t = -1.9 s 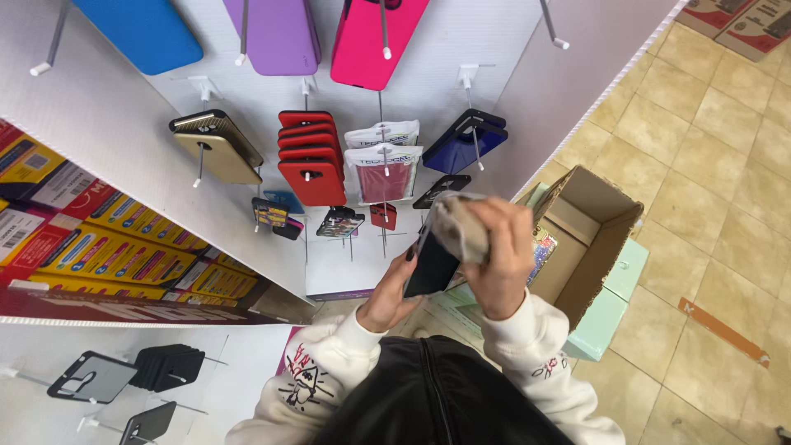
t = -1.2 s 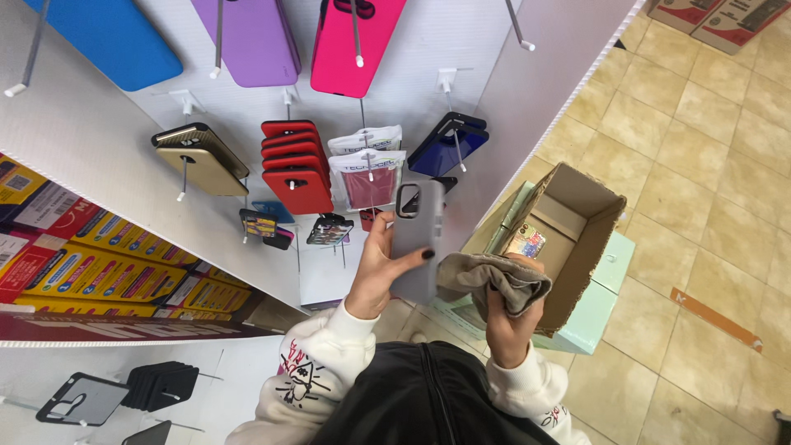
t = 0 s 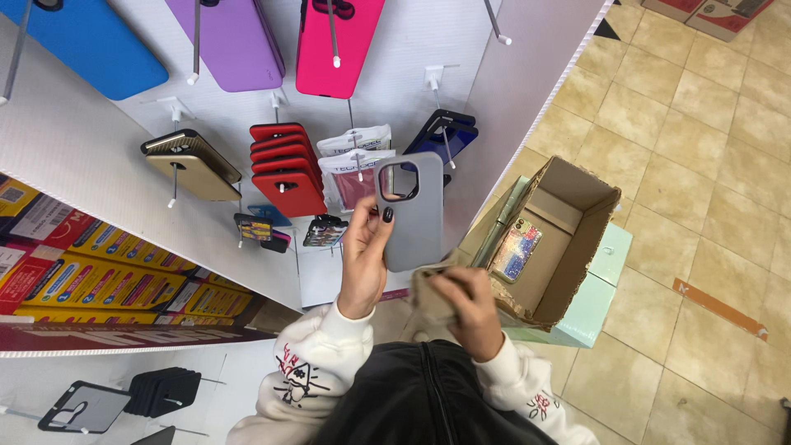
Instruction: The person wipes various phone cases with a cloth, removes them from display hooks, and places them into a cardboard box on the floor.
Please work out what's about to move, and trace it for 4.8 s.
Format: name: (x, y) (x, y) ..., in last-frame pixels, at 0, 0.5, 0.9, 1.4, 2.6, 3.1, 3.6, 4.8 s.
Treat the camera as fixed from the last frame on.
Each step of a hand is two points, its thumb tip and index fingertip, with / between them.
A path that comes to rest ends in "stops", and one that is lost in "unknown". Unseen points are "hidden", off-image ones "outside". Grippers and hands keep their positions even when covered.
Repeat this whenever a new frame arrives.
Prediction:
beige cleaning cloth: (433, 294) (447, 306) (462, 305) (470, 304) (484, 307) (491, 312) (510, 325) (580, 330)
gray phone case: (412, 211) (471, 158) (477, 59) outside (439, 17) stops
green-rimmed clear glitter phone case: (515, 250) (515, 250) (515, 250) (515, 250) (515, 250) (515, 250) (515, 250) (535, 249)
left hand: (385, 214)/(389, 197) (448, 163)/(446, 145) (459, 63)/(455, 61) (444, 3)/(427, 19) unknown
right hand: (453, 300)/(428, 279) (449, 306)/(447, 288) (472, 315)/(462, 289) (482, 322)/(473, 289) (492, 328)/(486, 295) (500, 331)/(497, 299) (519, 344)/(517, 312) (581, 336)/(594, 330)

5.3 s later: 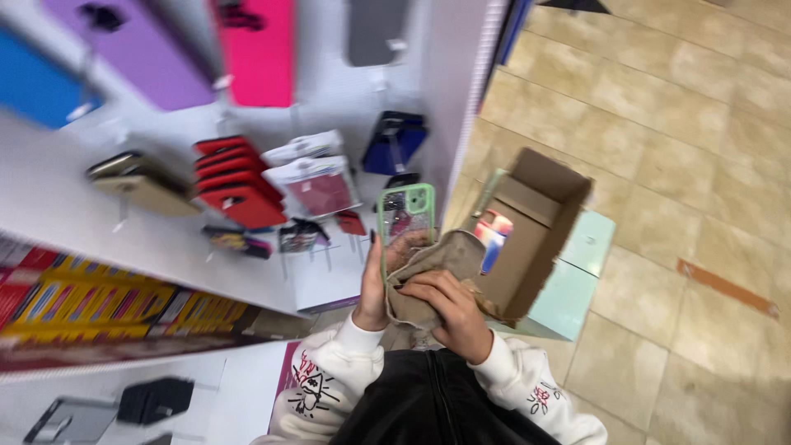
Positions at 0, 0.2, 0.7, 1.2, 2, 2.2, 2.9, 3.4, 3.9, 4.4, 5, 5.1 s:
beige cleaning cloth: (430, 272) (385, 270) (349, 238) (352, 290) (430, 283) (408, 287) (372, 245) (392, 287) (428, 300) (456, 294) (444, 288) (445, 288)
green-rimmed clear glitter phone case: (407, 229) (380, 232) (339, 254) (331, 231) (318, 235) (325, 237) (350, 256) (345, 237) (386, 243) (417, 226) (425, 148) (423, 136)
left hand: (373, 234)/(427, 230) (351, 251)/(391, 250) (309, 258)/(347, 240) (303, 248)/(359, 233) (323, 248)/(316, 226) (324, 243)/(309, 209) (321, 248)/(350, 277) (334, 239)/(345, 241) (376, 241)/(385, 244) (402, 265)/(406, 251) (386, 197)/(390, 166) (387, 184)/(391, 154)
right hand: (432, 309)/(399, 290) (378, 299)/(368, 264) (349, 243)/(349, 223) (336, 309)/(326, 295) (426, 286)/(439, 269) (399, 288)/(396, 278) (377, 248)/(373, 231) (392, 292)/(386, 282) (424, 286)/(433, 273) (451, 278)/(464, 280) (449, 280)/(450, 263) (448, 281)/(449, 263)

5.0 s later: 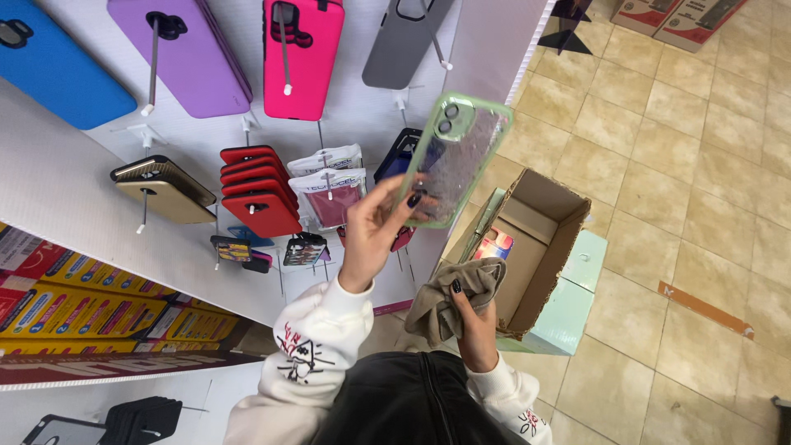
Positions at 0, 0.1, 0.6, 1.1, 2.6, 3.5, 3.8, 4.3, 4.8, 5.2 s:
beige cleaning cloth: (452, 298) (453, 298) (458, 296) (459, 295) (468, 302) (536, 336) (567, 364) (572, 371) (566, 334) (443, 303)
green-rimmed clear glitter phone case: (454, 159) (452, 148) (450, 129) (448, 120) (401, 39) (400, 58) stops
pink multicolor striped phone case: (493, 247) (493, 247) (493, 247) (493, 247) (493, 247) (493, 247) (493, 247) (501, 259) (533, 258) (431, 251)
left hand: (413, 204)/(417, 176) (414, 192)/(418, 165) (411, 171)/(416, 147) (409, 160)/(413, 139) (376, 63)/(371, 69) (487, 262)/(485, 263) (509, 289)/(494, 274) (495, 285)/(492, 264) (530, 293)/(507, 255) (396, 264)/(458, 266)
right hand: (458, 290)/(458, 274) (458, 291)/(457, 275) (463, 290)/(466, 273) (463, 290)/(466, 274) (473, 293)/(476, 277) (546, 329)/(556, 318) (578, 356)/(591, 347) (585, 361)/(594, 349) (585, 339)/(589, 323) (432, 319)/(429, 298)

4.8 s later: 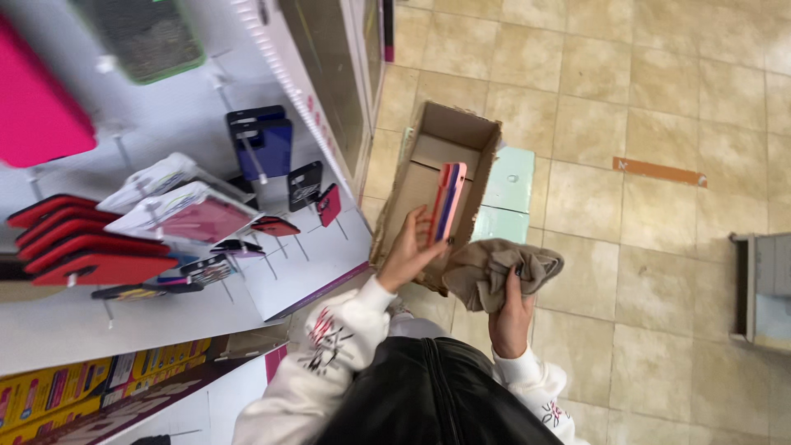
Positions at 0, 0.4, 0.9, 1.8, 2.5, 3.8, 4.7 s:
beige cleaning cloth: (497, 272) (337, 305) (218, 313) (334, 296) (253, 250) (355, 318) (354, 301)
pink multicolor striped phone case: (447, 204) (320, 245) (253, 296) (241, 277) (278, 318) (235, 123) (229, 115)
left hand: (451, 244)/(424, 206) (282, 273)/(356, 250) (235, 320)/(274, 292) (259, 311)/(253, 271) (271, 312)/(284, 290) (205, 177)/(218, 154) (198, 153)/(219, 148)
right hand: (515, 273)/(518, 253) (331, 326)/(321, 305) (208, 331)/(211, 288) (327, 304)/(326, 287) (250, 312)/(230, 266) (367, 319)/(342, 307) (360, 310)/(350, 284)

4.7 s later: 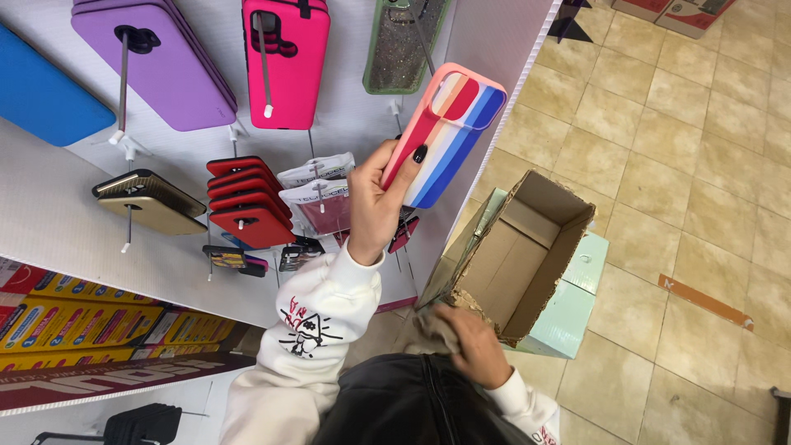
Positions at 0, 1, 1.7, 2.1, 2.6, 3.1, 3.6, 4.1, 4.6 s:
beige cleaning cloth: (436, 325) (428, 194) (430, 221) (426, 275) (432, 307) (444, 312) (435, 323) (457, 326) (561, 313)
pink multicolor striped phone case: (444, 136) (452, 134) (444, 129) (407, 57) (407, 50) stops
left hand: (416, 156)/(423, 158) (426, 169)/(425, 168) (420, 148)/(422, 155) (388, 78)/(376, 89) (388, 110)/(356, 105) (425, 321)/(431, 303) (429, 343)/(429, 316) (409, 238)/(404, 219) (400, 186)/(379, 154)
right hand: (439, 335)/(436, 308) (422, 191)/(457, 122) (422, 223)/(469, 157) (415, 275)/(437, 221) (435, 299)/(430, 272) (454, 302)/(445, 292) (438, 321)/(440, 315) (447, 334)/(457, 300) (561, 308)/(594, 308)

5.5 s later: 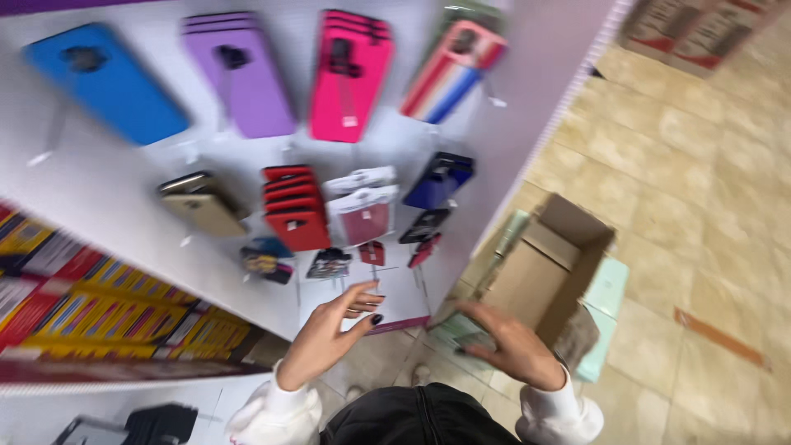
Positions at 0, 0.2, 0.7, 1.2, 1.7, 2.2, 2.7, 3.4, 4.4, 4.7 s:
dark blue glossy phone case: (438, 183) (438, 183) (438, 183) (438, 183) (438, 183) (440, 189) (483, 276) (527, 260) (512, 273) (512, 273)
dark blue glossy phone case: hidden hidden hidden hidden hidden (465, 179) (465, 179) (465, 179) (465, 179) (436, 174)
left hand: (372, 319)/(377, 287) (188, 336)/(286, 264) (129, 287)/(201, 197) (193, 302)/(252, 233) (432, 219)/(426, 194) (440, 201)/(435, 188) (467, 273)/(471, 261) (517, 262)/(522, 246) (455, 236)/(452, 229) (419, 194)/(406, 168)
right hand: (463, 354)/(455, 308) (483, 390)/(441, 378) (470, 215)/(408, 168) (453, 247)/(433, 238) (504, 358)/(520, 374) (554, 380)/(562, 387) (539, 373)/(544, 377) (606, 431)/(611, 439) (554, 378)/(559, 379) (522, 368)/(526, 369)

